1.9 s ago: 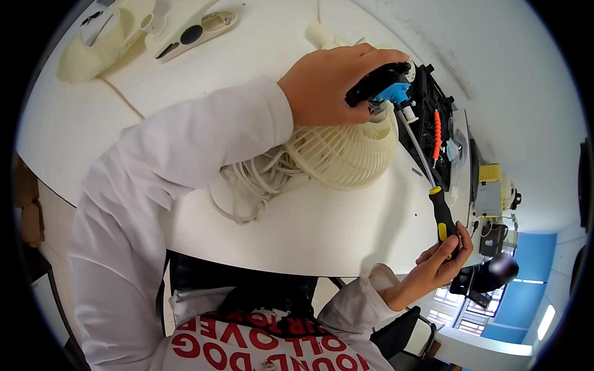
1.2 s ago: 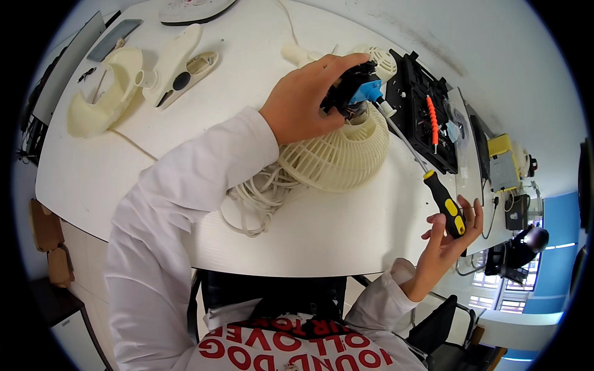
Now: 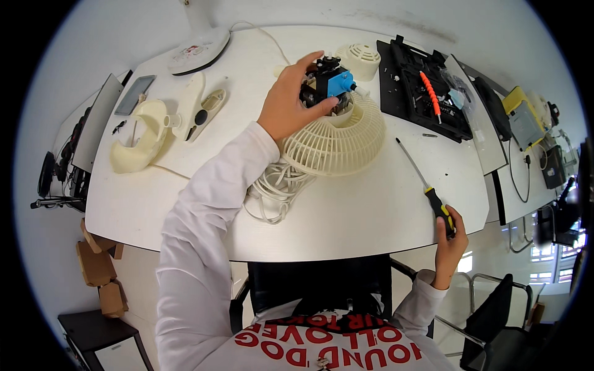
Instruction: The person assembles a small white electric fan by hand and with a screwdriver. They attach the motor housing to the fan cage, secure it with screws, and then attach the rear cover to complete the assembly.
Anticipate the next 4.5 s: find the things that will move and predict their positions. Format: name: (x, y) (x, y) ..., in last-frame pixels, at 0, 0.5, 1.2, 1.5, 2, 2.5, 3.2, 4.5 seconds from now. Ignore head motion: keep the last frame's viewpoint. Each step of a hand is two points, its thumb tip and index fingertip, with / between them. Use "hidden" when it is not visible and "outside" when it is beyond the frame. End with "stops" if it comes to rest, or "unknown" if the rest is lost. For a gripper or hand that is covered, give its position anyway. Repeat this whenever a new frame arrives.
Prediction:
white fan cage with motor: (334, 128) (334, 126) (332, 124) (329, 124) (327, 88) (288, 100) (290, 90) (303, 65)
left hand: (332, 104)/(320, 53) (348, 82)/(339, 56) (340, 91)/(318, 54) (335, 88)/(312, 59) (281, 43)/(276, 43) (241, 45)/(267, 48) (244, 68)/(261, 74) (242, 131)/(311, 130)
right hand: (442, 217)/(448, 208) (440, 221)/(452, 203) (388, 191)/(394, 158) (380, 158)/(362, 153) (405, 88)/(391, 69) (380, 2)/(326, 14) outside/(324, 14) outside

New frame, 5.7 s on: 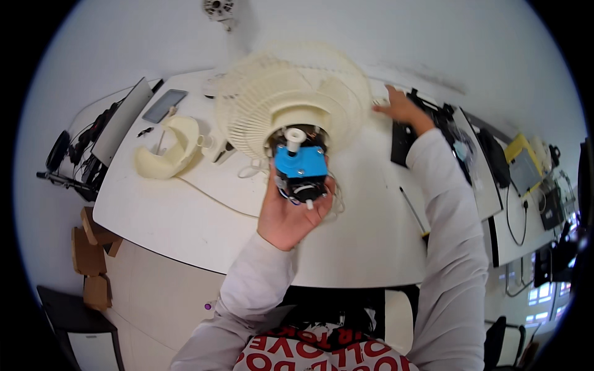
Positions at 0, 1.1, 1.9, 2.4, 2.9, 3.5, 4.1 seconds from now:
white fan cage with motor: (295, 116) (282, 123) (250, 129) (242, 137) stops
white vented rear motor cover: (376, 96) (383, 60) (354, 130) (321, 146) (310, 163) (342, 147) (347, 162)
left hand: (271, 159)/(319, 152) (272, 164)/(307, 146) (275, 177)/(296, 150) (283, 178)/(298, 153) (282, 176)/(300, 150) (271, 181)/(290, 154) (269, 175)/(292, 150)
right hand: (372, 110)/(387, 81) (409, 77)/(400, 14) (364, 129)/(355, 87) (323, 156)/(329, 99) (337, 190)/(312, 112) (378, 129)/(352, 107) (368, 192)/(353, 144)

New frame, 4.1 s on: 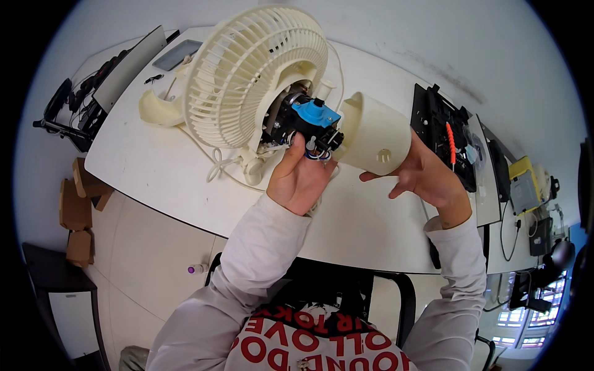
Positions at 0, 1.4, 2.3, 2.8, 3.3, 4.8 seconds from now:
white fan cage with motor: (263, 91) (242, 91) (229, 98) (228, 98) (276, 94) (297, 111)
white vented rear motor cover: (374, 134) (316, 113) (309, 127) (305, 122) (334, 125) (347, 149)
left hand: (292, 133)/(316, 113) (295, 133)/(317, 112) (289, 131)/(315, 104) (275, 128)/(305, 103) (297, 132)/(323, 119) (274, 167)/(269, 141)
right hand: (394, 167)/(381, 119) (317, 145)/(337, 68) (314, 164)/(331, 83) (309, 144)/(314, 77) (329, 131)/(333, 92) (340, 150)/(347, 117)

